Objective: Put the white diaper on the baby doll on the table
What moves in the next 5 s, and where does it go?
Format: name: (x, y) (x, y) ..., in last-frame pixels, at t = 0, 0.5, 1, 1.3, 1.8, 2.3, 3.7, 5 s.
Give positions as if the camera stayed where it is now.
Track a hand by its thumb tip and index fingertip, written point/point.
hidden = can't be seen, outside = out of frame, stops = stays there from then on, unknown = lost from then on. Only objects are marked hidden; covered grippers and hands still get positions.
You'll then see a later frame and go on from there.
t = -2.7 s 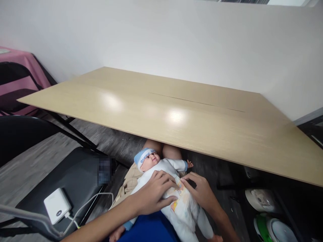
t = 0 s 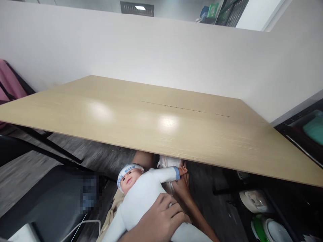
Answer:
baby doll in white outfit: (151, 205) (152, 206) (152, 209) (150, 213) (172, 219) (178, 163) (174, 106) (173, 101)
white diaper: (170, 165) (176, 184) (172, 164) stops
left hand: outside/(188, 219) outside/(188, 221) outside/(193, 227) (142, 238)/(150, 224) (133, 209)/(130, 183) (153, 145)/(152, 134) (155, 101)/(153, 97) (166, 181)/(161, 184)
right hand: (173, 172)/(169, 162) (186, 160)/(181, 161) (166, 181)/(163, 169) (158, 183)/(157, 181) (191, 184)/(184, 171) (199, 150)/(200, 145) (189, 106)/(191, 102) (190, 179)/(189, 182)

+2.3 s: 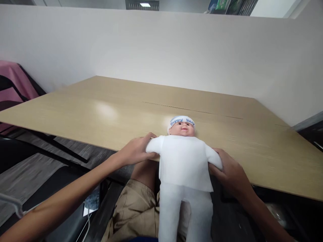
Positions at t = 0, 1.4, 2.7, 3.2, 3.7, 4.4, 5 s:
baby doll in white outfit: (185, 175) (180, 107) (179, 102) stops
white diaper: (178, 178) (178, 178) (178, 178) (181, 215) (195, 227) (175, 166) (172, 149)
left hand: (157, 153)/(156, 140) (160, 102)/(158, 97) (170, 191)/(166, 193) (186, 201)/(182, 197) (181, 211)/(179, 184) (171, 177)/(172, 178) (170, 176)/(169, 175)
right hand: (209, 160)/(210, 154) (197, 107)/(199, 103) (198, 191)/(197, 192) (187, 198)/(187, 197) (198, 214)/(197, 203) (187, 177)/(196, 171) (168, 154)/(171, 137)

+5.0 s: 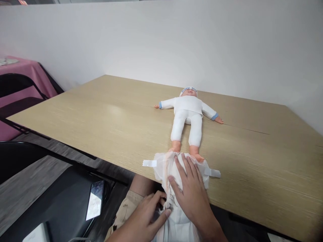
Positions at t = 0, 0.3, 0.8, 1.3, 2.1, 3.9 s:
baby doll in white outfit: (188, 112) (188, 112) (188, 112) (189, 113) (188, 107) (185, 100)
white diaper: (174, 190) (178, 182) (178, 182) (178, 185) (179, 181) (182, 139)
left hand: (171, 209)/(170, 203) (163, 174)/(162, 175) (174, 148)/(197, 142) (186, 149)/(193, 150) (199, 134)/(209, 128) (202, 116)/(208, 108)
right hand: (171, 176)/(176, 156) (172, 178)/(179, 158) (173, 179)/(176, 161) (173, 179)/(175, 161) (173, 169)/(174, 152) (187, 122)/(188, 120)

